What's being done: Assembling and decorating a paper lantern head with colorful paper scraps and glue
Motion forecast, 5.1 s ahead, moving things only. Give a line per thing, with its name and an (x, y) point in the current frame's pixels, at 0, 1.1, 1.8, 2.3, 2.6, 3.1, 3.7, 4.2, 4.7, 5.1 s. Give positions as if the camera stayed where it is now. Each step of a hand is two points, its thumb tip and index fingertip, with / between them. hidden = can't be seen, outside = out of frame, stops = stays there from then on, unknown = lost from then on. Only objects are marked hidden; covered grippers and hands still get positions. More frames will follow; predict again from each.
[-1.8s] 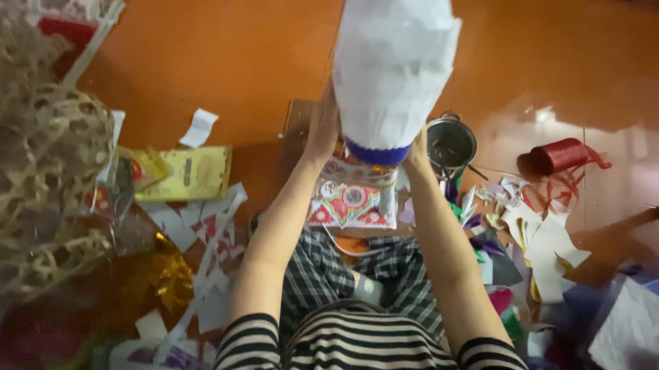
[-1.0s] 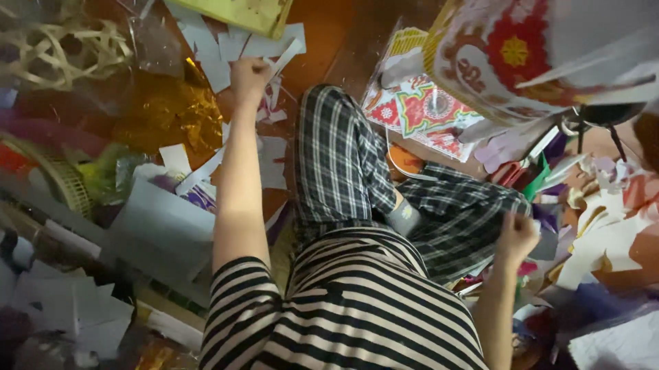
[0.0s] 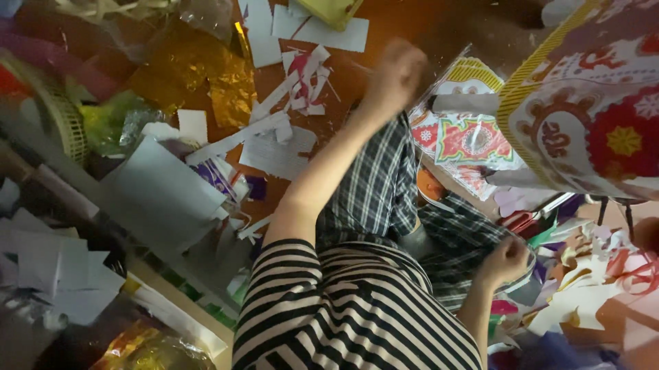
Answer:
white fringed paper strip: hidden (451, 188) (480, 194) (453, 176) (446, 211) (507, 229) (483, 205) (462, 201) (478, 207) (565, 236)
white fringed paper strip: hidden hidden hidden hidden (457, 213) (500, 220) (594, 186) (618, 195) (651, 205) (615, 251)
left hand: (419, 67)/(426, 60) (456, 184)/(460, 175) (478, 192)/(483, 188) (459, 156)/(459, 156) (452, 222)/(455, 222) (512, 239)/(513, 240) (482, 192)/(486, 191) (466, 196)/(472, 194) (485, 206)/(494, 198) (597, 242)/(610, 229)
right hand: (514, 239)/(511, 238) (485, 206)/(488, 212) (489, 205)/(491, 203) (422, 186)/(423, 181) (474, 206)/(472, 208) (516, 240)/(522, 227) (611, 183)/(621, 177) (599, 149)/(595, 146) (653, 217)/(658, 203) (623, 266)/(623, 260)

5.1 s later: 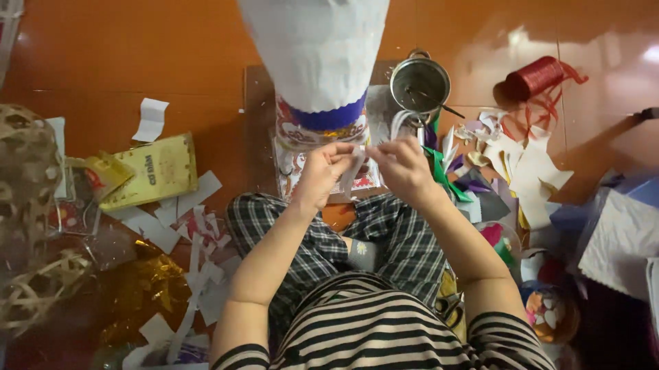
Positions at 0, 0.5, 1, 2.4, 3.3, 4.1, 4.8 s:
white fringed paper strip: (350, 170) (344, 176) (339, 171) (281, 102) (286, 114) (287, 153) (241, 155)
white fringed paper strip: (369, 152) (363, 162) (361, 155) hidden (334, 166) (343, 140) (282, 134)
left hand: (361, 157)/(362, 145) (352, 169)/(355, 148) (344, 166)/(348, 147) (273, 105)/(267, 76) (278, 125)/(268, 92) (272, 145)/(260, 96) (253, 142)/(253, 132)
right hand: (377, 155)/(368, 153) (366, 171)/(363, 171) (363, 161)/(361, 162) (367, 87)/(365, 72) (371, 79)/(363, 76) (373, 107)/(352, 93) (427, 175)/(432, 166)

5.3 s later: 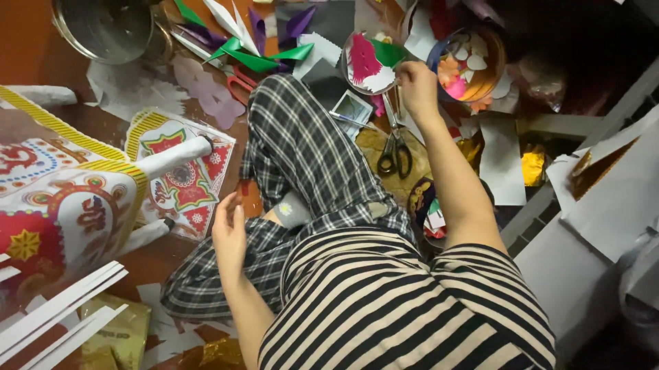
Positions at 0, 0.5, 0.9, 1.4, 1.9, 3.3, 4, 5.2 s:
small round white paper cutout: hidden hidden hidden hidden hidden hidden (321, 158) (243, 219)
left hand: (237, 207)/(236, 195) (243, 211)/(240, 198) (243, 206)/(239, 193) (247, 198)/(244, 186) (248, 200)/(245, 188) (321, 155)/(325, 156) (320, 157)/(324, 154) (241, 219)/(238, 213)
right hand: (405, 73)/(394, 72) (382, 41)/(382, 43) (371, 32)/(370, 28) (356, 29)/(356, 25) (360, 30)/(356, 29) (371, 20)/(373, 18) (360, 16)/(355, 10) (137, 53)/(144, 57)

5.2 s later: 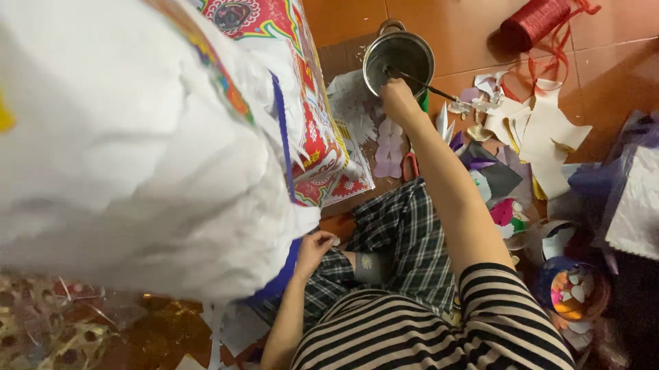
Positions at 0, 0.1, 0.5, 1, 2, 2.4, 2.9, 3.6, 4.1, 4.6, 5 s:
small round white paper cutout: (335, 241) (333, 239) (344, 194) (343, 184) (199, 205) (182, 245) hidden hidden hidden hidden hidden
small round white paper cutout: hidden hidden (376, 152) (349, 189) (348, 172) (300, 216) hidden hidden hidden hidden hidden
left hand: (334, 239)/(336, 233) (332, 240)/(335, 233) (345, 200)/(342, 189) (343, 189)/(343, 175) (205, 216)/(193, 206) (188, 255)/(159, 253) (204, 274)/(171, 265) (194, 263)/(160, 240) (307, 238)/(304, 223) (331, 232)/(330, 221) (330, 235)/(331, 222)
right hand: (388, 97)/(388, 102) (387, 99)/(389, 104) (381, 149)/(380, 142) (353, 196)/(343, 192) (359, 173)/(357, 168) (309, 201)/(304, 216) (299, 214)/(291, 229) (324, 209)/(325, 197) (456, 200)/(459, 198) (499, 196)/(510, 192) (507, 205)/(512, 200)

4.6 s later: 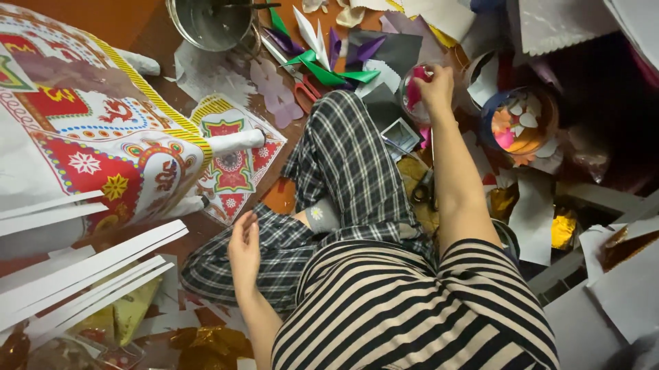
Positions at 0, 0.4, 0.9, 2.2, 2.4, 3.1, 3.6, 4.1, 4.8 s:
magenta serrated paper cutout: (416, 87) (423, 91) (438, 87) (261, 214) (184, 293) outside outside outside outside
left hand: (253, 225)/(251, 213) (255, 228)/(251, 214) (255, 234)/(252, 219) (257, 232)/(240, 220) (173, 328)/(160, 336) outside outside outside outside
right hand: (414, 77)/(423, 66) (425, 83)/(427, 74) (452, 76)/(444, 67) (259, 196)/(244, 186) (212, 285)/(169, 249) outside outside outside outside

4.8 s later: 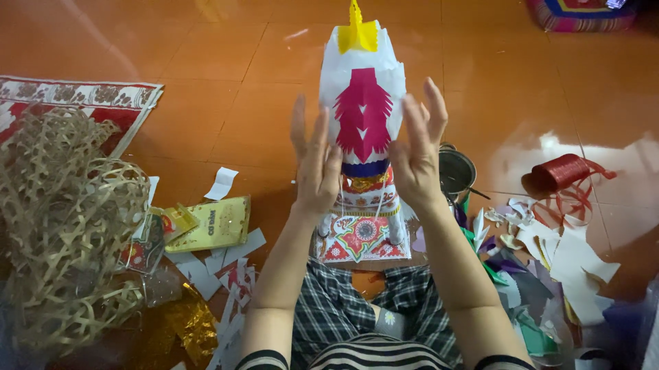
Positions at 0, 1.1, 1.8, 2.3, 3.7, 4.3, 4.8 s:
black and white paper eye: hidden hidden hidden hidden outside (491, 329) (433, 319)
left hand: (340, 143)/(327, 107) (335, 196)/(327, 150) (368, 278)/(369, 268) (401, 281)/(397, 270) (408, 290)/(405, 278) (481, 323)/(490, 307) (429, 316)/(436, 317)
right hand: (393, 140)/(406, 95) (505, 193)/(476, 178) outside outside outside (495, 341)/(496, 340) outside

